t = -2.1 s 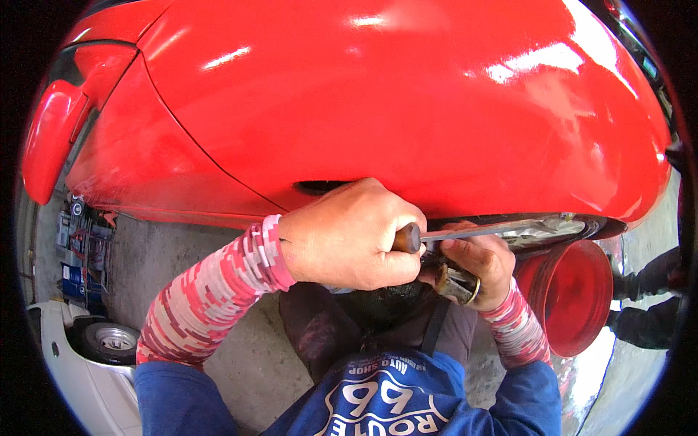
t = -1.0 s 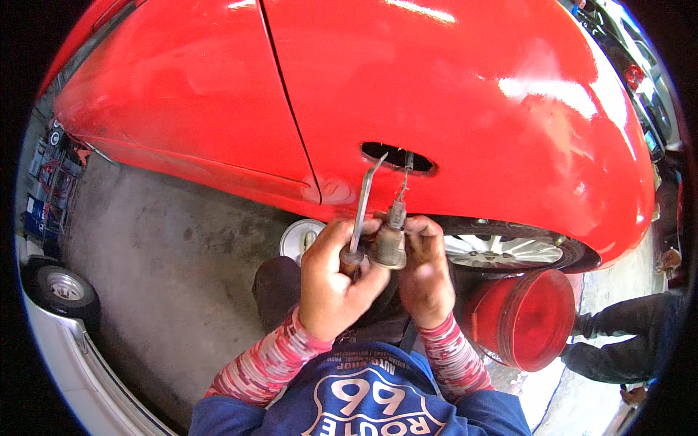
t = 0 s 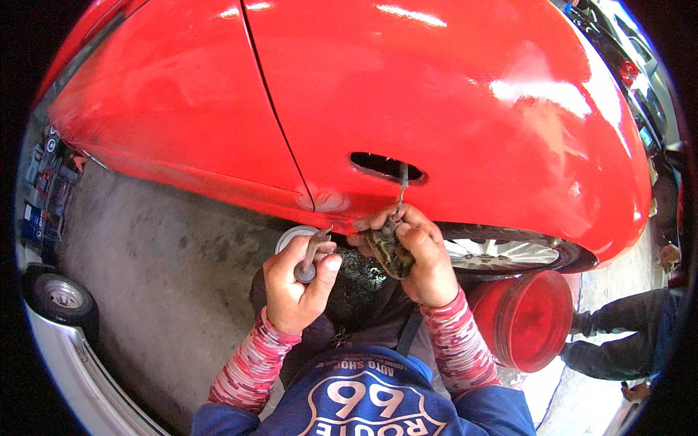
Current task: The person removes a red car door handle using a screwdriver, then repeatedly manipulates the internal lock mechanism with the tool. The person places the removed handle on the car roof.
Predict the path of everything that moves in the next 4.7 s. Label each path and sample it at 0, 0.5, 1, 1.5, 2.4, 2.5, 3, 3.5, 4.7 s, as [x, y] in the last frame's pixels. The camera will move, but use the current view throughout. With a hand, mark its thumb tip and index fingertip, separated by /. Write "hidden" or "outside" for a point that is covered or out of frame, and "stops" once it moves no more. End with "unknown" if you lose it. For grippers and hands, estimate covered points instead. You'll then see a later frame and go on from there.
bent-tip screwdriver with amber handle: [310, 259] [316, 282] [313, 306] [313, 271] [340, 276] [340, 276] [334, 267] [332, 261] [348, 266]
small wired handle/lamp housing: [390, 250] [389, 252] [395, 249] [399, 250] [400, 247] [403, 247] [402, 246] [412, 249] [410, 248]
left hand: [337, 254]/[326, 247] [318, 308]/[313, 297] [293, 339]/[300, 296] [264, 305]/[292, 261] [301, 317]/[321, 274] [305, 316]/[325, 272] [289, 305]/[316, 261] [287, 283]/[322, 250] [305, 309]/[330, 269]
right hand: [404, 223]/[377, 221] [404, 211]/[376, 224] [407, 205]/[376, 220] [406, 207]/[377, 217] [410, 205]/[383, 211] [412, 204]/[385, 210] [411, 198]/[383, 209] [414, 204]/[389, 211] [422, 205]/[395, 210]

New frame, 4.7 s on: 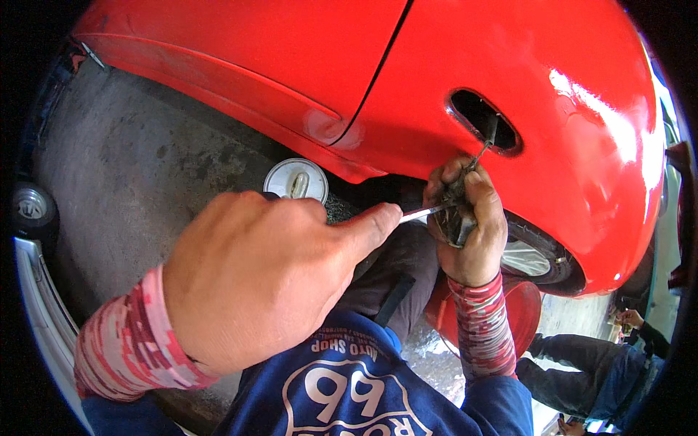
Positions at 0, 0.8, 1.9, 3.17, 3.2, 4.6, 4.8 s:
bent-tip screwdriver with amber handle: [406, 217] [415, 220] [367, 213] [419, 197] [421, 197] [390, 245] [395, 236]
small wired handle/lamp housing: [455, 216] [460, 219] [447, 217] [458, 226] [458, 226] [483, 251] [484, 250]
left hand: [330, 260]/[378, 215] [336, 271]/[388, 222] [304, 257]/[323, 202] [436, 232]/[425, 218] [442, 235]/[434, 220] [346, 260]/[375, 219] [352, 252]/[371, 213]
right hand: [482, 175]/[450, 170] [488, 177]/[455, 175] [468, 168]/[434, 162] [485, 206]/[462, 190] [485, 209]/[463, 193] [514, 211]/[480, 212] [514, 215]/[479, 211]

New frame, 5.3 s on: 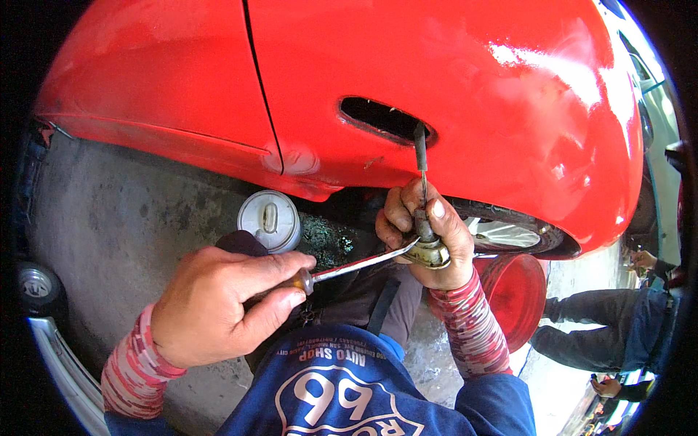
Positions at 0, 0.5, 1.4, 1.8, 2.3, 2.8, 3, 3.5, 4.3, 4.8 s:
bent-tip screwdriver with amber handle: [322, 276] [324, 290] [318, 296] [319, 280] [328, 283] [326, 286] [326, 286] [313, 275] [332, 281] [337, 280]
small wired handle/lamp housing: [428, 251] [425, 251] [423, 256] [414, 250] [425, 248] [420, 248] [420, 249] [413, 246] [411, 232] [408, 231]
left hand: [294, 297]/[307, 266] [300, 313]/[310, 284] [264, 332]/[299, 269] [263, 321]/[296, 256] [303, 310]/[318, 264] [301, 312]/[316, 274] [304, 310]/[318, 273] [286, 299]/[306, 255] [310, 310]/[321, 265] [298, 316]/[325, 261]
right hand: [450, 204]/[415, 209] [448, 199]/[414, 212] [443, 195]/[411, 230] [443, 202]/[395, 222] [441, 189]/[414, 222] [438, 191]/[410, 219] [443, 193]/[410, 219] [447, 191]/[403, 210] [448, 194]/[409, 189] [436, 204]/[415, 194]

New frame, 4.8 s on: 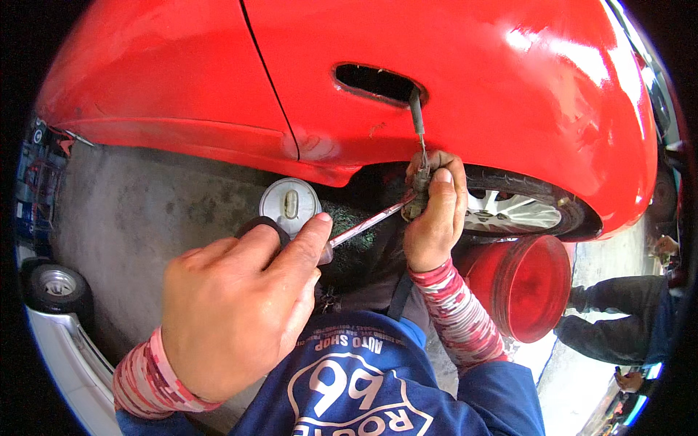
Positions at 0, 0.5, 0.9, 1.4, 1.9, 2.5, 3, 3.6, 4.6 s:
bent-tip screwdriver with amber handle: [338, 240] [349, 244] [351, 245] [331, 241] [295, 226] [294, 241] [313, 149] [342, 185] [300, 259]
small wired handle/lamp housing: [418, 201] [423, 194] [423, 195] [414, 199] [415, 206] [410, 212] [381, 188] [410, 216] [418, 213]
left hand: [301, 278]/[325, 220] [318, 278]/[331, 232] [319, 278]/[333, 237] [307, 265]/[322, 225] [261, 255]/[284, 204] [244, 277]/[273, 225] [371, 194]/[349, 192] [379, 230]/[356, 229] [247, 297]/[281, 243]
right hand: [443, 172]/[422, 164] [445, 175]/[431, 160] [443, 179]/[431, 162] [432, 175]/[421, 165] [400, 225]/[424, 171] [464, 194]/[409, 162] [410, 187]/[393, 165] [440, 175]/[387, 167] [440, 171]/[390, 178]

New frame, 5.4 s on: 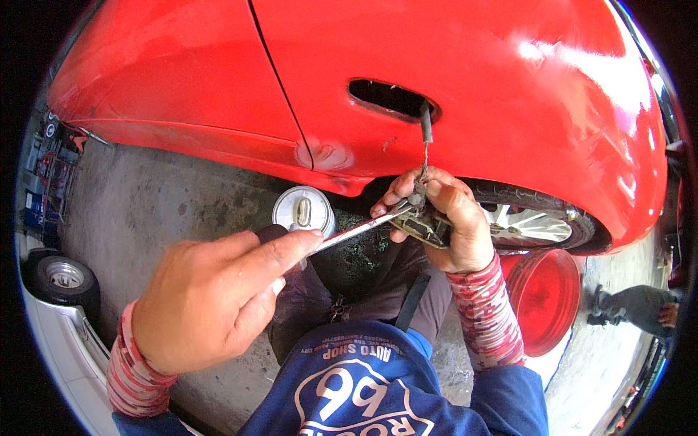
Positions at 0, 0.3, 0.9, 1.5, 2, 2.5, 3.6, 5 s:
bent-tip screwdriver with amber handle: [325, 244] [338, 233] [346, 254] [358, 247] [367, 241] [365, 251] [373, 243] [371, 232]
small wired handle/lamp housing: [422, 223] [426, 222] [431, 215] [431, 214] [432, 208] [431, 207] [418, 203] [417, 206]
left hand: [271, 284]/[309, 238] [265, 268]/[311, 229] [325, 274]/[352, 237] [333, 280]/[353, 239] [342, 274]/[363, 235] [347, 284]/[362, 241] [353, 287]/[367, 238] [333, 270]/[364, 230]
right hand: [444, 178]/[401, 187] [446, 177]/[402, 190] [443, 174]/[406, 184] [444, 169]/[408, 176] [444, 168]/[410, 171] [443, 166]/[407, 169] [433, 166]/[406, 159] [431, 174]/[401, 182]

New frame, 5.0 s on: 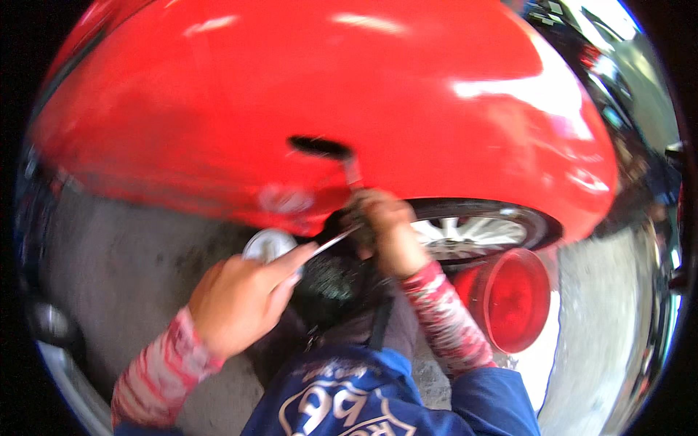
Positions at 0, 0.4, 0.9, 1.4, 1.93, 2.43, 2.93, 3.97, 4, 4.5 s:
bent-tip screwdriver with amber handle: [321, 249] [301, 266] [317, 253] [322, 255] [307, 286] [278, 285] [271, 274] [299, 291] [297, 290] [293, 282]
small wired handle/lamp housing: [361, 227] [350, 227] [352, 230] [366, 234] [363, 240] [368, 246] [364, 249] [368, 246] [367, 246] [350, 242]
left hand: [294, 282]/[315, 248] [280, 292]/[298, 256] [287, 294]/[308, 256] [298, 304]/[314, 266] [285, 308]/[306, 284] [246, 312]/[265, 276] [240, 292]/[263, 265] [286, 315]/[297, 277] [287, 315]/[298, 276] [275, 311]/[287, 273]
right hand: [368, 199]/[346, 209] [354, 203]/[333, 208] [358, 200]/[338, 210] [369, 196]/[345, 205] [372, 202]/[343, 208] [371, 207]/[342, 220] [368, 211]/[342, 225] [366, 210]/[344, 222] [366, 211]/[344, 223] [360, 210]/[337, 213]

